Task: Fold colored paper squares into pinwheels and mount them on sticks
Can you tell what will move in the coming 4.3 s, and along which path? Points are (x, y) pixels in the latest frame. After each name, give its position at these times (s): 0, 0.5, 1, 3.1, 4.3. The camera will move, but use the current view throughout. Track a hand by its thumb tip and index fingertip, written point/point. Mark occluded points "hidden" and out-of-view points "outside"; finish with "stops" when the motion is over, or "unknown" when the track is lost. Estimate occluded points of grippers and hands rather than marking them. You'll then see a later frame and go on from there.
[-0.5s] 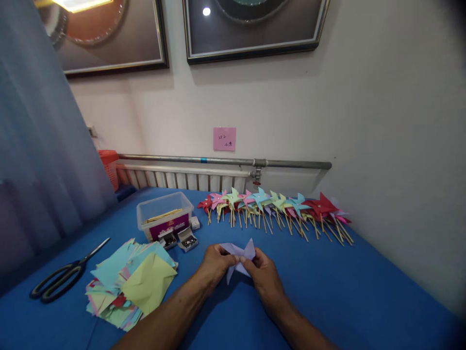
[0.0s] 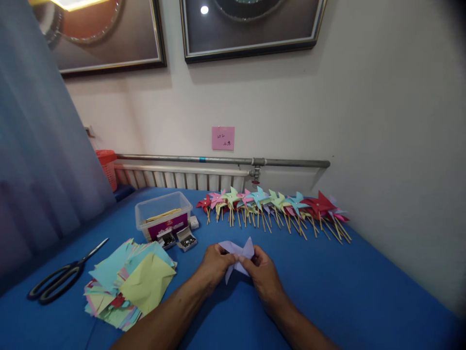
lavender paper pinwheel: (238, 257) (237, 256) (239, 256) (240, 255) (247, 251)
left hand: (242, 256)/(242, 256) (241, 256)/(242, 255) (238, 246)/(233, 258) unknown

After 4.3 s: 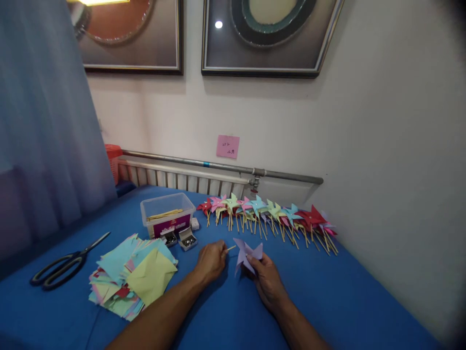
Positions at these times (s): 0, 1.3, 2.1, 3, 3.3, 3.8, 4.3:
left hand: (225, 249)/(227, 252) (231, 256)/(235, 262) (233, 257)/(234, 266) stops

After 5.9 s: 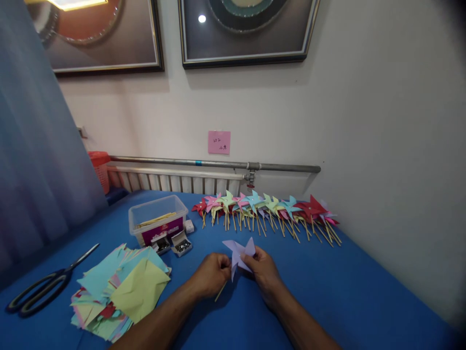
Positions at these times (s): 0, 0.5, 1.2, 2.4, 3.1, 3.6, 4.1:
lavender paper pinwheel: (239, 254) (231, 241) (231, 234) (238, 232) (237, 231) (233, 229) (226, 228)
thin wooden stick: (222, 287) (226, 272) (229, 262) (234, 255) (234, 255) (234, 255) (229, 256)
left hand: (230, 272)/(230, 276) (228, 260)/(225, 262) (228, 258)/(227, 259) (228, 266)/(229, 266) (231, 264)/(230, 266) (234, 262)/(230, 265) (231, 257)/(227, 261)
right hand: (239, 253)/(240, 250) (247, 244)/(246, 254) (228, 275)/(228, 282) (232, 275)/(231, 281) (232, 269)/(234, 277) (233, 269)/(234, 278) (230, 272)/(232, 280)

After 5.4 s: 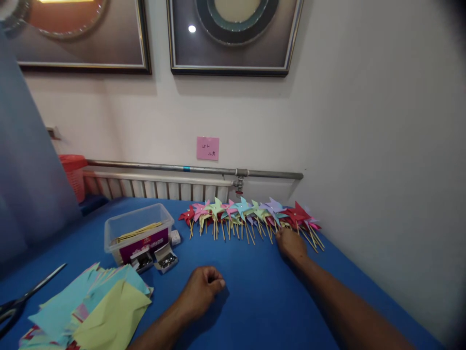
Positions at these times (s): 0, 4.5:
right hand: (278, 233)/(278, 237) (209, 306)/(201, 310)

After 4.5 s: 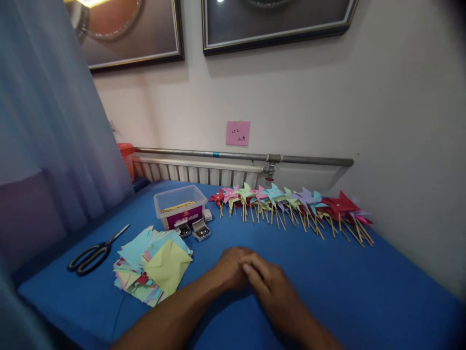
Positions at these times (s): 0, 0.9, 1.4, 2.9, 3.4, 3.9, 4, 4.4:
light yellow-green paper square: (168, 265) (173, 268) (173, 252) (256, 246) (261, 249) (265, 252) stops
right hand: (246, 271)/(238, 274) (249, 259)/(251, 272) (249, 259)/(252, 272) (256, 240)/(251, 239) (259, 242)/(253, 241) (263, 239)/(257, 245) (265, 238)/(257, 245) (260, 243)/(257, 242)

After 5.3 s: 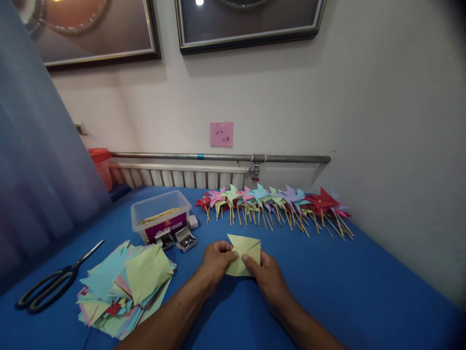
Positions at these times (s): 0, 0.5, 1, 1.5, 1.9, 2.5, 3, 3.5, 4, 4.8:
light yellow-green paper square: (242, 255) (242, 255) (242, 261) (244, 264) (243, 266) (243, 266) (244, 266) (243, 265) (239, 258) (232, 253)
left hand: (241, 253)/(233, 254) (241, 253)/(232, 256) (241, 257)/(235, 259) (241, 259)/(236, 259) (242, 259)/(235, 261) (243, 258)/(236, 260) (244, 258)/(236, 260) (245, 261)/(237, 261) (241, 253)/(236, 254) (232, 248)/(228, 246)
right hand: (241, 253)/(238, 247) (243, 250)/(239, 247) (247, 250)/(252, 255) (251, 243)/(247, 249) (243, 253)/(241, 253) (245, 257)/(243, 252) (246, 261)/(241, 252) (246, 255)/(244, 243) (241, 251)/(243, 245) (243, 259)/(236, 255)

